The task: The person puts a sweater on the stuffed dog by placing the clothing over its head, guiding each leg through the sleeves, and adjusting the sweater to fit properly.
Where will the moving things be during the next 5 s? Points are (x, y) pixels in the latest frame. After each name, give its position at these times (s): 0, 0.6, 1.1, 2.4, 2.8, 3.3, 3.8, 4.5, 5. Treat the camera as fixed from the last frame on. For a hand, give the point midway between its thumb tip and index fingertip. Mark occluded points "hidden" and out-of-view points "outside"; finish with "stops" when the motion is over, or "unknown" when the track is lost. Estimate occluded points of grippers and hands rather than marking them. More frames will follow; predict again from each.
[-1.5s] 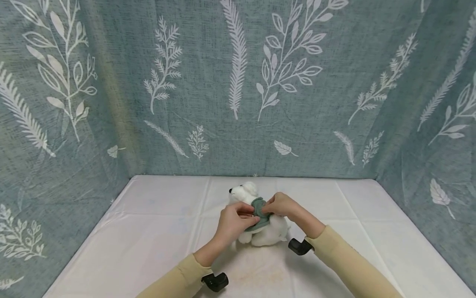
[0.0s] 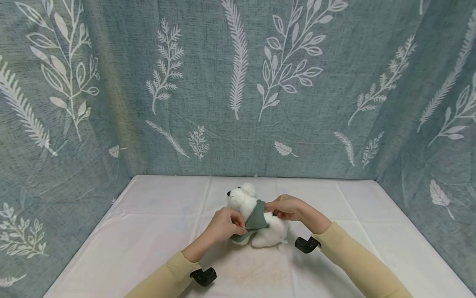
white stuffed dog: (259, 222) (261, 222) (262, 223) (264, 224) (264, 224) (265, 221) (264, 219) (259, 215) (257, 207)
small green sweater: (257, 218) (260, 216) (262, 218) (253, 217) (253, 213) (252, 213) (251, 212) (253, 208) (255, 199)
left hand: (236, 228) (248, 217) (252, 217) (246, 200) (244, 195) (238, 202) (231, 205) (237, 218) (237, 201)
right hand: (258, 210) (255, 208) (256, 210) (256, 207) (257, 207) (261, 206) (260, 205) (252, 201) (257, 198)

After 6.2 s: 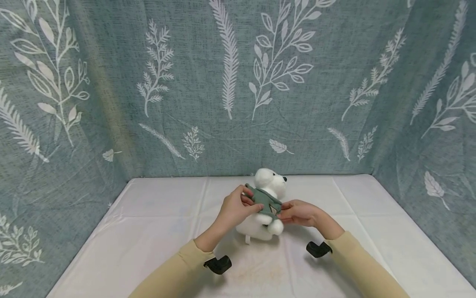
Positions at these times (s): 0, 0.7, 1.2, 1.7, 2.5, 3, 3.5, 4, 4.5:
white stuffed dog: (266, 209) (269, 210) (264, 208) (258, 208) (263, 221) stops
small green sweater: (266, 202) (272, 199) (266, 195) (258, 195) (260, 205) (255, 208) (258, 208) (264, 207) (260, 208)
left hand: (249, 199) (253, 199) (241, 197) (245, 204) (252, 222) (237, 195) (243, 201) (248, 195) (239, 203)
right hand: (265, 211) (274, 201) (265, 197) (259, 194) (260, 201) (262, 202) (260, 206) (270, 212) (266, 195)

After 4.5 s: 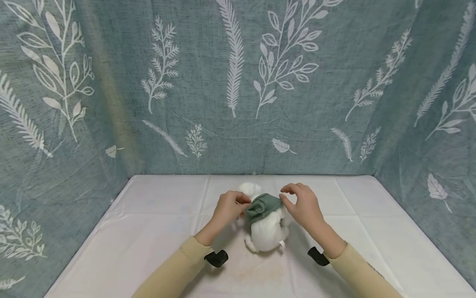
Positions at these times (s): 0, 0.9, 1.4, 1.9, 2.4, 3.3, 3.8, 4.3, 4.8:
left hand: (242, 202) (242, 201) (240, 198) (242, 196) (251, 204) (256, 206) (254, 208) (250, 204) (254, 205)
right hand: (269, 194) (258, 194) (258, 194) (258, 196) (261, 210) (258, 205) (258, 209) (264, 219) (263, 219)

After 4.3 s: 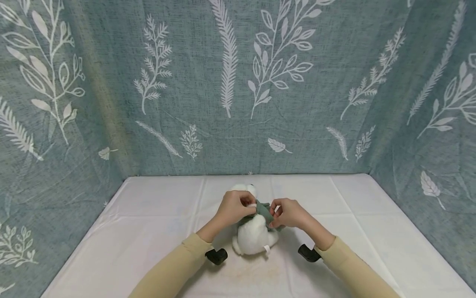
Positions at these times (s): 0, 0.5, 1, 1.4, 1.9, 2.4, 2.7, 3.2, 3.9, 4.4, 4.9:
white stuffed dog: (254, 224) (254, 225) (253, 226) (254, 223) (253, 222) (252, 222) (253, 221) (251, 219) (254, 206) (257, 191) (259, 191)
left hand: (246, 204) (250, 205) (249, 207) (244, 200) (247, 197) (246, 199) (241, 196) (231, 203) (239, 195) (241, 191) (239, 196)
right hand: (261, 219) (259, 219) (258, 219) (260, 225) (255, 220) (258, 213) (263, 201) (259, 209) (259, 200) (258, 191) (261, 197)

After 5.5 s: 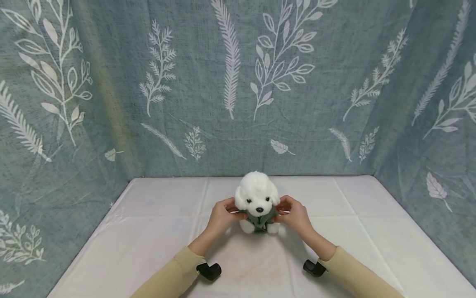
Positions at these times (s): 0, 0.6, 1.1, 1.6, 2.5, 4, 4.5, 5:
white stuffed dog: (258, 204) (258, 205) (261, 205) (251, 208) (245, 206) stops
small green sweater: (260, 223) (260, 223) (263, 222) (256, 221) (247, 216) (251, 217) stops
left hand: (238, 206) (223, 186) (250, 186) (234, 182) (235, 174) (233, 178) stops
right hand: (263, 210) (266, 193) (253, 184) (256, 196) (253, 200) (260, 201) (248, 196) (251, 198)

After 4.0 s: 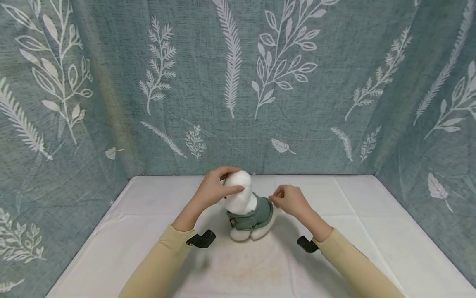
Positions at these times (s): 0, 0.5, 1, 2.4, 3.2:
white stuffed dog: (245, 206) (246, 207) (246, 207) (242, 206) (255, 203)
left hand: (234, 177) (232, 179) (233, 179) (217, 185) (232, 195)
right hand: (260, 200) (249, 195) (251, 197) (243, 194) (259, 188)

